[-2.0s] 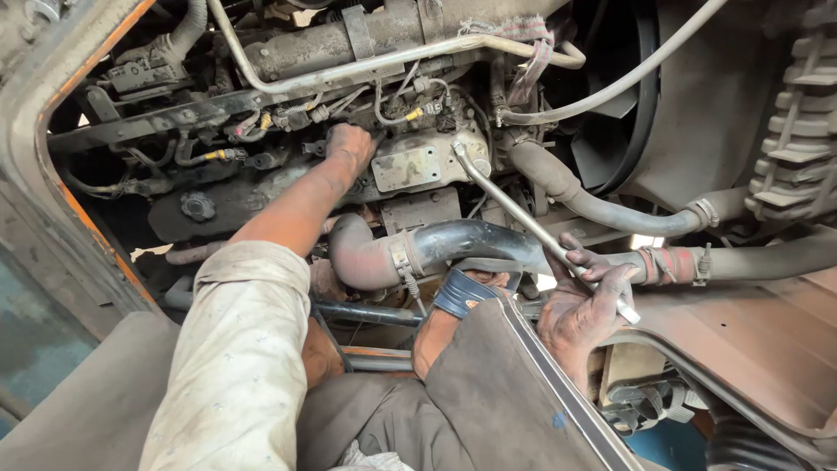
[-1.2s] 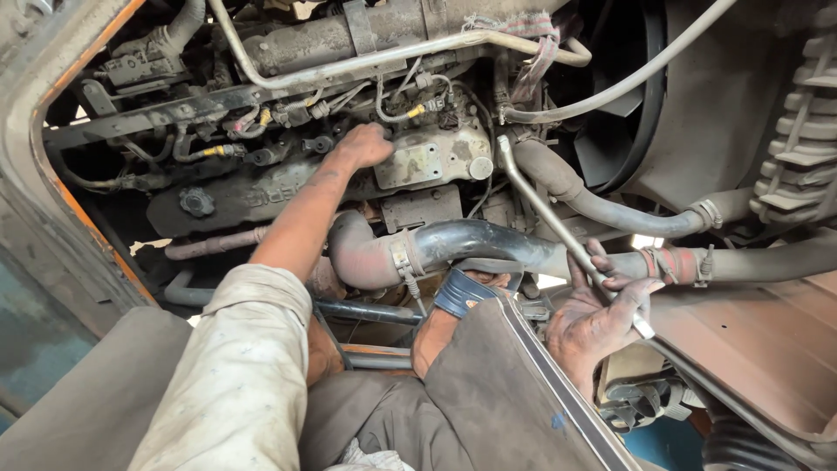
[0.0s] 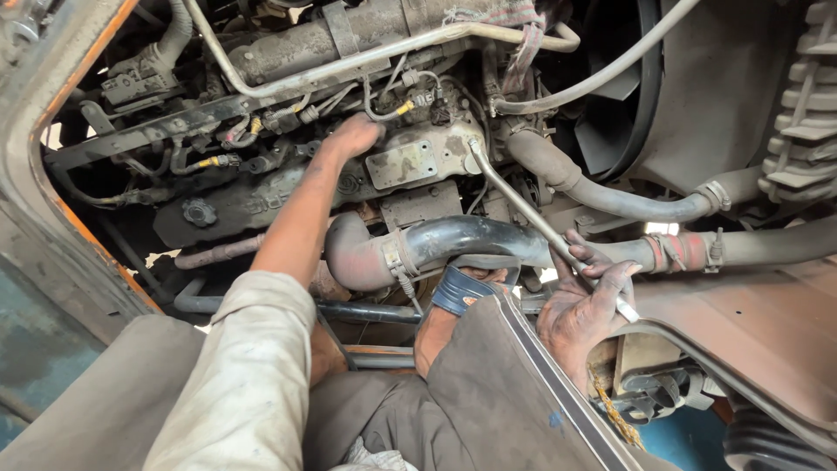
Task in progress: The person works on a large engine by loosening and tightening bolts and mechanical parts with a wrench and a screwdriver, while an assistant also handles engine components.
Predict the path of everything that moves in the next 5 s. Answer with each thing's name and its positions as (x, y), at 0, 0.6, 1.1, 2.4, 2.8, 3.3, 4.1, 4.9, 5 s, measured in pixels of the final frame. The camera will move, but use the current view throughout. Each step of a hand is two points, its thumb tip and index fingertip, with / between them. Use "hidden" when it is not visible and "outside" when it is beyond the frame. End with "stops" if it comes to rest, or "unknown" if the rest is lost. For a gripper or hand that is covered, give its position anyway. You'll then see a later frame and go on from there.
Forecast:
metal T-handle socket wrench: (547, 233) (546, 231) (546, 230) (549, 231) (554, 237) (569, 234) (598, 238) (573, 248) (538, 246)
small pinkish rag: (490, 12) (490, 12) (490, 12) (490, 12) (490, 12) (534, 14) (595, 155) (509, 181) (500, 178)
left hand: (381, 130)/(377, 134) (381, 131)/(375, 133) (380, 142)/(376, 140) (349, 152)/(347, 150) (376, 178)/(421, 122) (537, 32)/(555, 17) (596, 203)/(612, 180) (456, 208)/(482, 157) (458, 221)/(462, 173)
right hand: (633, 269)/(594, 272) (631, 266)/(591, 270) (630, 264)/(589, 269) (631, 265)/(590, 271) (628, 267)/(587, 275) (637, 270)/(596, 276) (564, 182)/(580, 150) (568, 192)/(585, 165) (550, 189)/(566, 158)

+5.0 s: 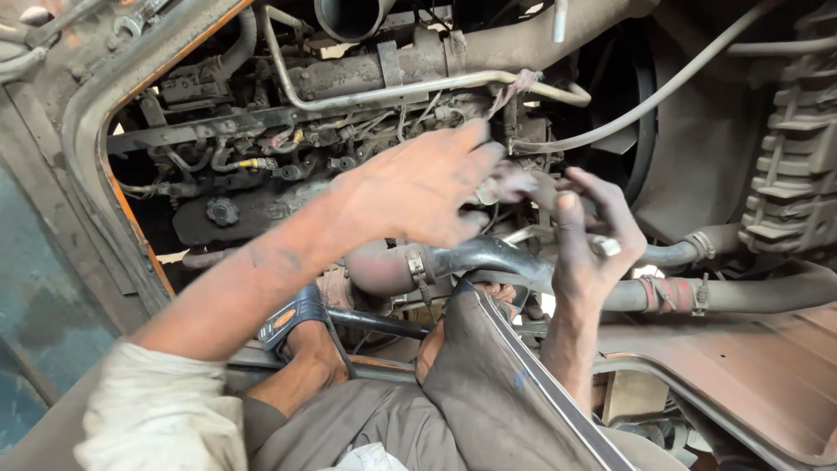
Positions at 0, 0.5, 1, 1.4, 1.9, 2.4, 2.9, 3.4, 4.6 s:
metal T-handle socket wrench: (549, 235) (574, 225) (555, 214) (578, 213) (568, 214) (588, 209) (521, 204) (524, 209) (520, 190)
small pinkish rag: (517, 184) (580, 168) (535, 171) (549, 158) (555, 154) (551, 171) (539, 156) (528, 164) (526, 143)
left hand: (482, 213)/(489, 172) (570, 170)/(574, 145) (493, 178)/(542, 166) (529, 167)/(537, 149) (527, 183)/(543, 158) (545, 194)/(572, 152) (541, 168)/(548, 147) (509, 164)/(519, 139) (507, 158)/(515, 139)
right hand: (563, 187)/(577, 164) (560, 200)/(553, 179) (514, 181)/(514, 183) (553, 161)/(568, 143) (547, 166)/(547, 152) (563, 169)/(557, 176) (549, 162)/(542, 158) (551, 170)/(561, 175) (536, 145)/(541, 136)

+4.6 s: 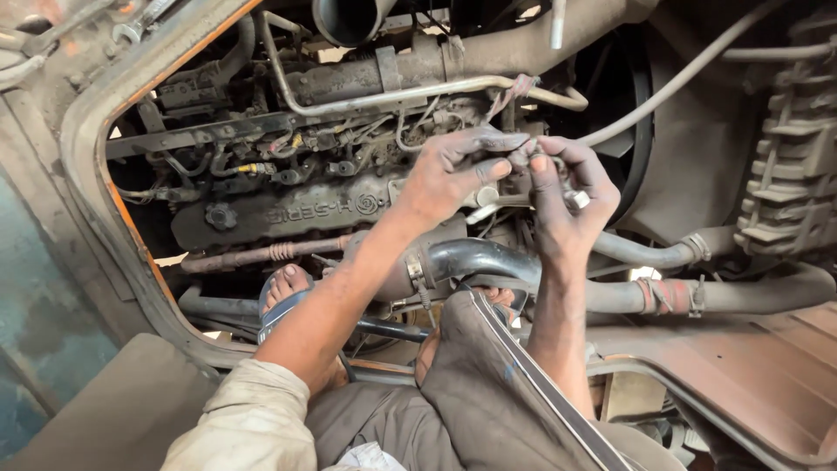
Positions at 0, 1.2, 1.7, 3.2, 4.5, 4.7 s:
metal T-handle socket wrench: (521, 200) (534, 230) (530, 221) (528, 222) stops
left hand: (507, 169)/(515, 149) (402, 158)/(389, 153) (403, 155)/(391, 153) (399, 154)/(392, 150) (399, 158)/(390, 154) (393, 157)/(391, 160)
right hand: (536, 155)/(541, 146) (560, 199)/(550, 199) (549, 201)/(539, 198) (551, 203)/(536, 206) (562, 209)/(542, 212) (562, 211)/(542, 214)

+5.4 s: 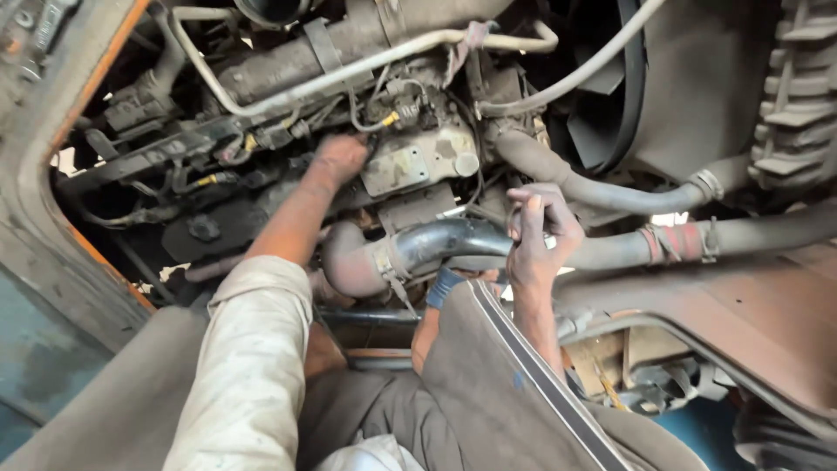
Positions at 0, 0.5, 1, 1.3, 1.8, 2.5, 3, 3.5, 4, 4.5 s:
metal T-handle socket wrench: (501, 221) (500, 229) (503, 227) (500, 225) (491, 219) (451, 243) (270, 184) (132, 194) (319, 194) (289, 181)
left hand: (360, 158)/(362, 157) (366, 159)/(364, 162) (363, 156)/(365, 156) (367, 152)/(366, 158) (378, 156)/(378, 149) (258, 98)/(253, 66) (345, 226)/(339, 152) (244, 172)/(239, 142) (303, 203)/(286, 188) (319, 202)/(299, 183)
right hand: (535, 201)/(516, 204) (537, 202)/(516, 204) (537, 203)/(516, 202) (533, 202)/(513, 204) (522, 200)/(503, 200) (491, 205)/(475, 223) (135, 154)/(208, 186) (103, 151)/(168, 191) (327, 138)/(342, 182) (259, 135)/(296, 168)

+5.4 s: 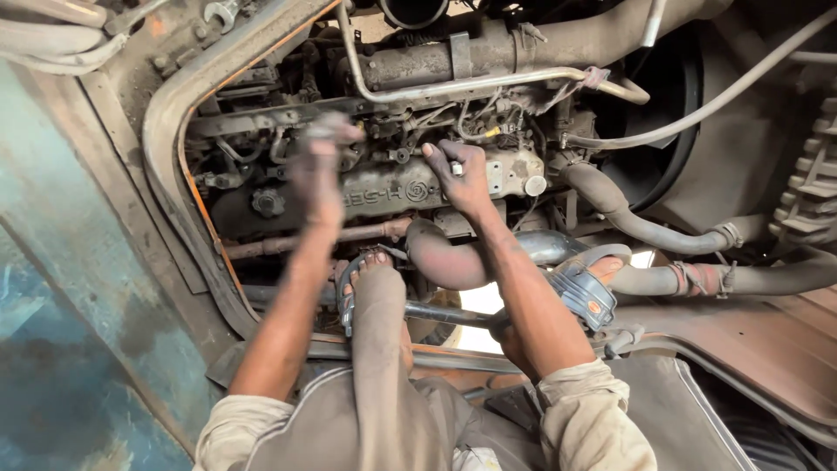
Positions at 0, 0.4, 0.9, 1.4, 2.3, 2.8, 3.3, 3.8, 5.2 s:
metal T-handle socket wrench: (451, 166) (454, 171) (453, 165) (452, 160) (458, 149) (470, 148) (469, 158) (460, 154) (461, 158)
left hand: (324, 140)/(343, 121) (597, 250)/(624, 193) (545, 184)/(550, 157) (343, 128)/(341, 65) (310, 229)/(330, 183) (259, 137)/(289, 59) (555, 216)/(568, 161) (388, 176)/(365, 151) outside
right hand: (425, 148)/(442, 168) (426, 148)/(444, 159) (437, 156)/(445, 156) (431, 151)/(439, 156) (438, 127)/(440, 150) (457, 132)/(455, 145) (500, 161)/(495, 162) (463, 140)/(456, 150) (459, 142)/(451, 150)

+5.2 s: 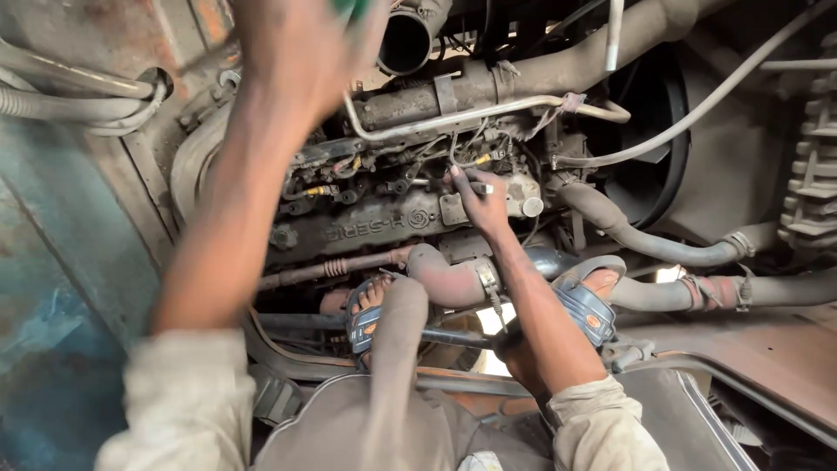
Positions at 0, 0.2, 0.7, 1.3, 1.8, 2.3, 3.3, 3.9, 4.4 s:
metal T-handle socket wrench: (458, 184) (455, 181) (459, 188) (461, 181) (456, 184) (459, 184) (457, 184) (472, 189) (505, 189)
green-handled screwdriver: (348, 8) (242, 305) (357, 254) (368, 248) (388, 249) (382, 230) (408, 233) (435, 220) (447, 166)
left hand: (290, 2)/outside (219, 307)/(200, 304) (385, 245)/(372, 254) (397, 266)/(380, 255) (409, 273)/(400, 274) (414, 237)/(392, 238) (439, 233)/(428, 232) (469, 229)/(461, 223) (478, 196)/(460, 173)
right hand: (454, 170)/(449, 178) (456, 169)/(450, 177) (459, 169)/(451, 177) (456, 167)/(450, 176) (456, 166)/(448, 175) (454, 168)/(447, 178) (459, 171)/(450, 179) (459, 173)/(450, 179) (486, 184)/(483, 182)

